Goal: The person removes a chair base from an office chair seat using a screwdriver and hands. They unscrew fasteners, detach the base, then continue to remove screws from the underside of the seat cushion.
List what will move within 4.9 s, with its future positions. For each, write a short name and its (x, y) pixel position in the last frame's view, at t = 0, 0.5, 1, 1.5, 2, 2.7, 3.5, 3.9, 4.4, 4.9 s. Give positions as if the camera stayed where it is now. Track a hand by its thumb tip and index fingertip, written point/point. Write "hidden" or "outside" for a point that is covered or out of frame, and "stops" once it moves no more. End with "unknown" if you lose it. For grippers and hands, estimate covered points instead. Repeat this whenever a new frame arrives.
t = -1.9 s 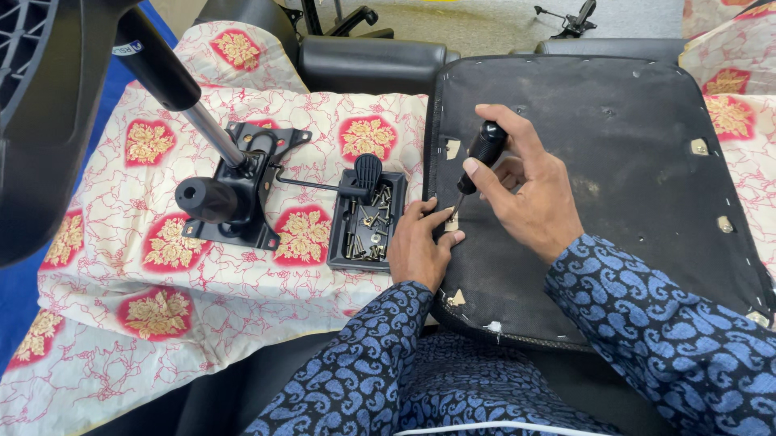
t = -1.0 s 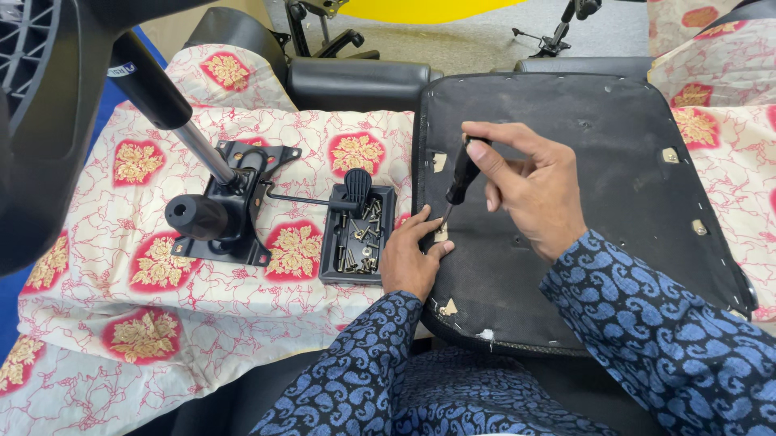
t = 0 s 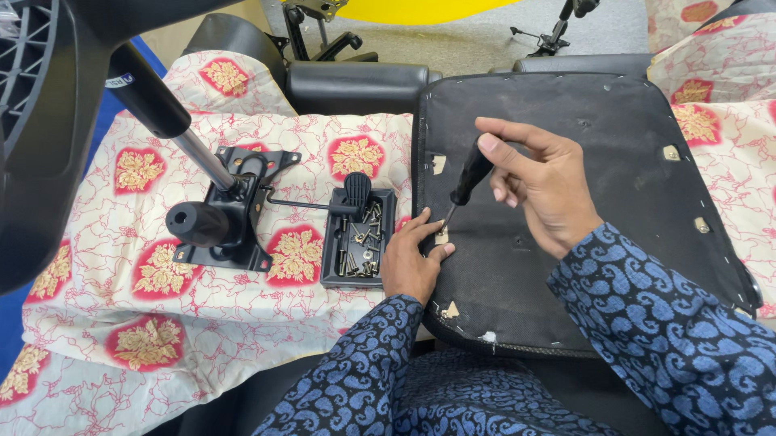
black-handled screwdriver: (468, 179) (467, 178) (475, 176) (479, 176) (474, 175) (475, 175) (471, 173) (485, 173) (489, 175) (482, 173)
right hand: (486, 144)/(479, 128) (482, 142)/(475, 124) (495, 132)/(489, 123) (499, 128)/(493, 117) (499, 126)/(490, 115) (515, 128)/(498, 116) (504, 128)/(489, 112) (515, 120)/(508, 111) (525, 121)/(517, 106) (517, 121)/(509, 110)

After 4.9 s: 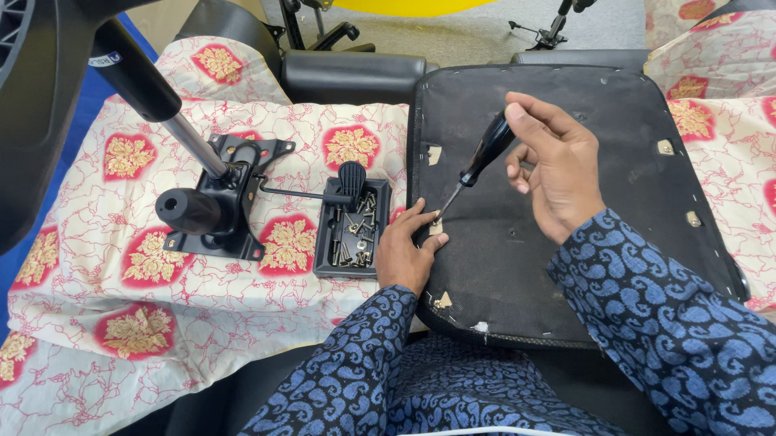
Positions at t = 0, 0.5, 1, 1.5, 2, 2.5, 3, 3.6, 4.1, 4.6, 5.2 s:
right hand: (514, 112)/(506, 101) (504, 116)/(495, 104) (511, 116)/(503, 107) (512, 111)/(500, 103) (528, 112)/(518, 105) (527, 113)/(514, 103) (526, 116)/(506, 102) (531, 104)/(505, 100) (530, 110)/(512, 99) (524, 114)/(514, 102) (506, 122)/(497, 99)

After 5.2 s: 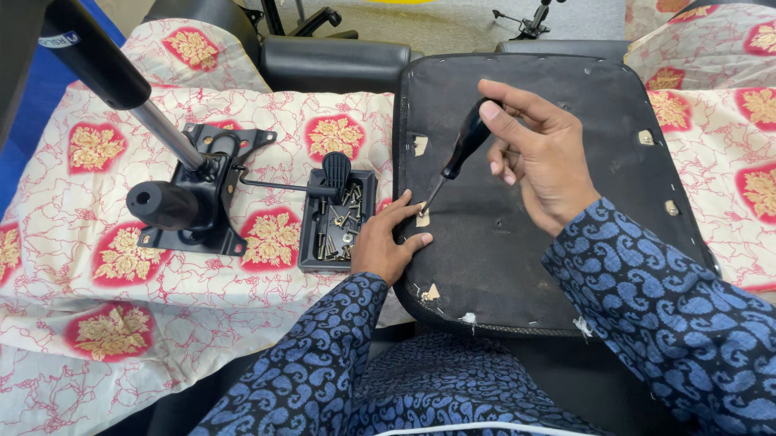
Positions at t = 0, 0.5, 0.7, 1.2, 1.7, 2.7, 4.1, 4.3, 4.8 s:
right hand: (489, 111)/(481, 88) (484, 112)/(469, 96) (495, 99)/(484, 94) (509, 94)/(495, 82) (498, 100)/(486, 87) (500, 94)/(496, 79) (508, 100)/(484, 85) (497, 90)/(492, 76) (493, 87)/(493, 79)

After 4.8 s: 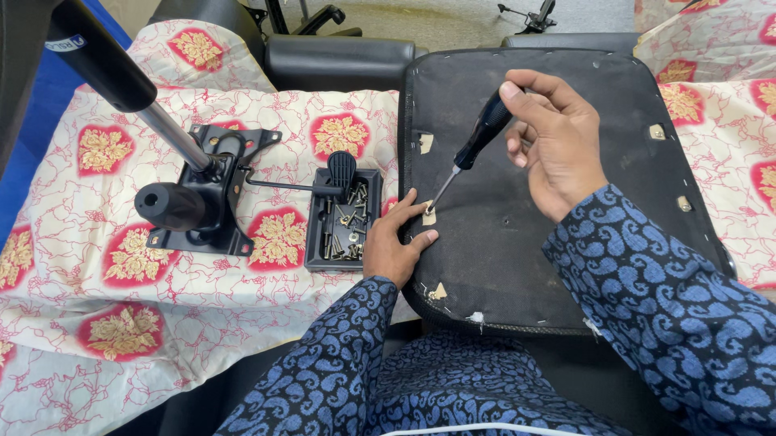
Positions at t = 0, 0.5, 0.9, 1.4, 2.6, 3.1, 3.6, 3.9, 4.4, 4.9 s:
black-handled screwdriver: (475, 144) (471, 141) (473, 144) (482, 146) (474, 159) (475, 156) (475, 158) (472, 151) (465, 156) (467, 157)
right hand: (505, 87)/(504, 79) (501, 85)/(499, 72) (503, 85)/(498, 73) (510, 93)/(509, 78) (519, 111)/(493, 94) (515, 104)/(491, 91) (506, 98)/(494, 93) (513, 103)/(494, 85) (516, 107)/(487, 94) (509, 102)/(487, 100)

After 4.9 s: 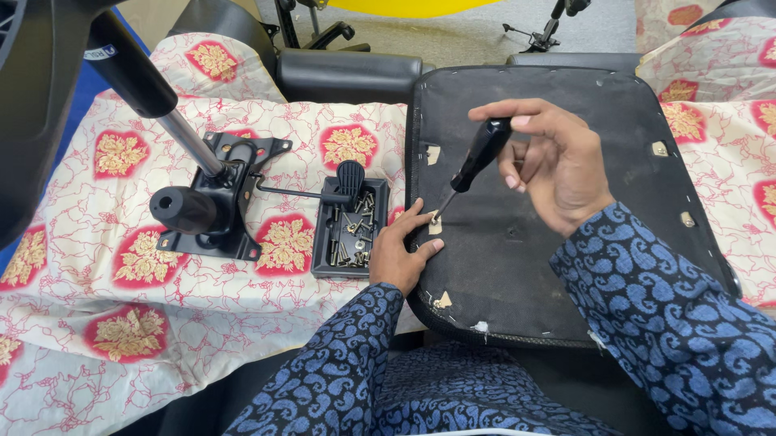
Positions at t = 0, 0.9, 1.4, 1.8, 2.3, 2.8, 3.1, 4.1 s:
black-handled screwdriver: (470, 167) (461, 168) (466, 166) (470, 163) (536, 181) (532, 195) stops
left hand: (439, 247)/(432, 215) (437, 248)/(429, 214) (437, 247)/(428, 215) (437, 248)/(429, 216) (439, 249)/(430, 219) (440, 250)/(432, 218) (441, 250)/(428, 216) (446, 253)/(399, 194)
right hand: (511, 116)/(490, 114) (505, 129)/(480, 117) (503, 127)/(484, 111) (511, 127)/(492, 106) (595, 164)/(595, 160) (467, 192)/(470, 182) (428, 220)/(430, 212) (435, 225)/(420, 202)

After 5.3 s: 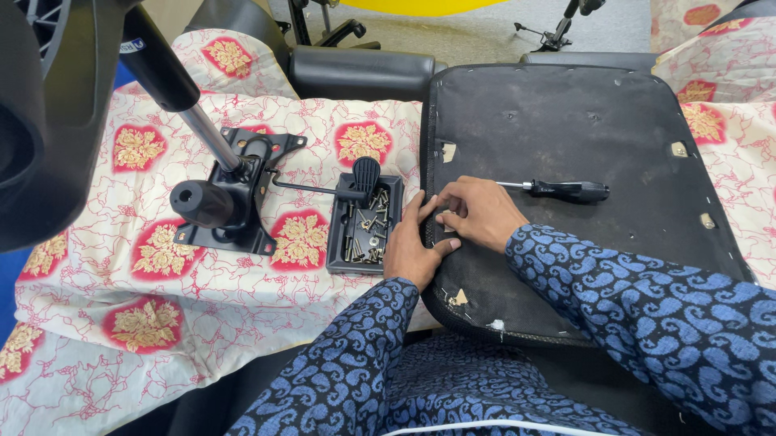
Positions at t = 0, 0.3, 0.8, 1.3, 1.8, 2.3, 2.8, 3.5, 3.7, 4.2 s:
right hand: (445, 220)/(440, 203) (445, 226)/(426, 206) (446, 217)/(437, 192) (449, 219)/(431, 190) (450, 221)/(428, 196) (450, 220)/(428, 196) (449, 223)/(431, 197) (449, 219)/(434, 196) (452, 223)/(425, 197) (452, 221)/(425, 193)

